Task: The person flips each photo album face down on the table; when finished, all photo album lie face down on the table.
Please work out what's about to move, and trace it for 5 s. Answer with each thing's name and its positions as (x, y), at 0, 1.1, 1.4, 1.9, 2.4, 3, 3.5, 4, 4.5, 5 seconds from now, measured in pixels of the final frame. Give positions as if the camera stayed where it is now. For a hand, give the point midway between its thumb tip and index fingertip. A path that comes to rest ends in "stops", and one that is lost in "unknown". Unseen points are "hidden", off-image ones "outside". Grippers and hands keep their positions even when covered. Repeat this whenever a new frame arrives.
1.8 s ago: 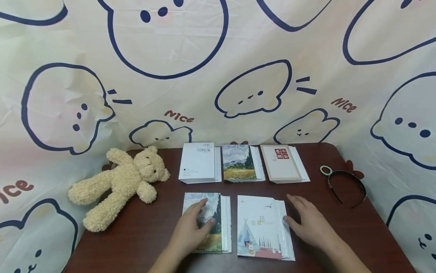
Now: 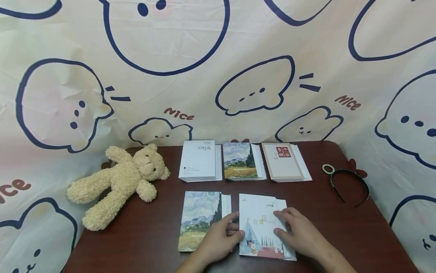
white and blue album with tent illustration: (264, 226) (259, 222) (257, 221) (253, 220) (249, 217) (244, 215) (240, 214) (240, 213) (243, 213) (250, 213)
left hand: (238, 222) (229, 216) (230, 219) (230, 218) (230, 214) (231, 211) (231, 210) (233, 209) (234, 207) (238, 209)
right hand: (269, 222) (262, 218) (259, 217) (256, 216) (251, 214) (246, 212) (241, 213) (239, 212) (243, 209) (252, 204)

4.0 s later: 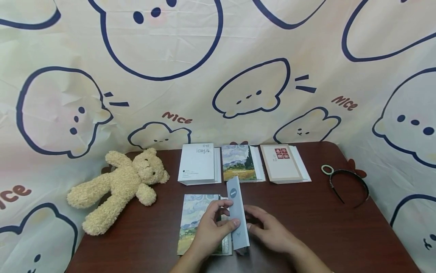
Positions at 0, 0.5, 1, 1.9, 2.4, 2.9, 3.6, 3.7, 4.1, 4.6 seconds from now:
white and blue album with tent illustration: (238, 215) (241, 215) (248, 215) (259, 218) (264, 219) (267, 220) (267, 222) (267, 222) (264, 222) (263, 222)
left hand: (231, 211) (232, 209) (237, 211) (246, 223) (245, 227) (247, 229) (247, 228) (247, 228) stops
right hand: (238, 215) (242, 211) (251, 206) (266, 206) (275, 209) (280, 210) (282, 214) stops

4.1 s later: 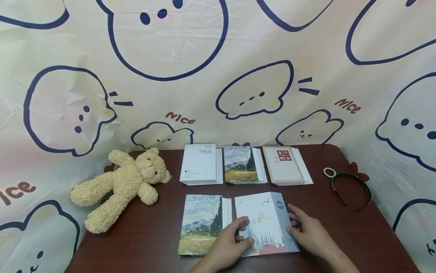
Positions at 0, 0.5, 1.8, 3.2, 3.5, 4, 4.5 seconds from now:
left hand: (247, 229) (246, 227) (228, 220) (197, 214) (191, 215) (185, 214) (184, 215)
right hand: (283, 216) (281, 218) (266, 216) (230, 219) (223, 222) (215, 225) (212, 227)

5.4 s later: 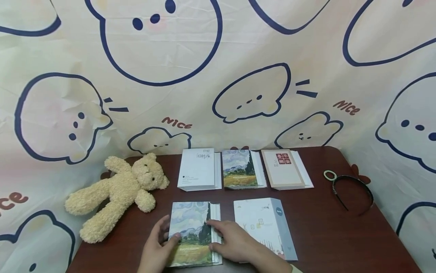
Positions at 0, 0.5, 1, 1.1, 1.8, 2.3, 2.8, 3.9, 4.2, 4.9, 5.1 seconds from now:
green album with wheat field painting: (193, 234) (189, 233) (185, 231) (186, 231) (186, 231) (185, 231) (185, 230) (195, 227) (200, 226) (210, 227) (212, 227)
left hand: (170, 222) (163, 219) (154, 218) (155, 219) (161, 219) (165, 216) (167, 216) (182, 218) (186, 220) (197, 225) (198, 225)
right hand: (201, 234) (198, 233) (195, 234) (194, 234) (189, 236) (187, 239) (187, 238) (198, 228) (203, 224) (215, 215) (219, 214)

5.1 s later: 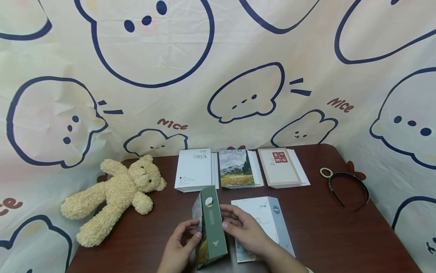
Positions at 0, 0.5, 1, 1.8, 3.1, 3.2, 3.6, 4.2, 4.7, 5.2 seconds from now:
green album with wheat field painting: (209, 227) (212, 229) (212, 230) (203, 233) (199, 236) stops
left hand: (196, 226) (198, 228) (196, 228) (189, 228) (183, 227) (183, 227) (181, 222) (178, 208) (177, 194) (177, 186)
right hand: (216, 214) (223, 215) (226, 218) (218, 226) (213, 234) (213, 234) (208, 231) (203, 207) (199, 191) (199, 185)

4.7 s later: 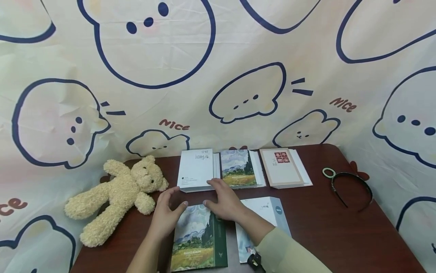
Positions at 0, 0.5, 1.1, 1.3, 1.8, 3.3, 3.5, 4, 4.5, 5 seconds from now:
white album with black lettering: (198, 171) (198, 171) (198, 171) (196, 171) (192, 170) (187, 167) (185, 167) stops
left hand: (179, 194) (179, 186) (178, 184) (177, 184) (172, 184) (172, 177) (172, 176) (172, 176) (174, 178) (176, 177)

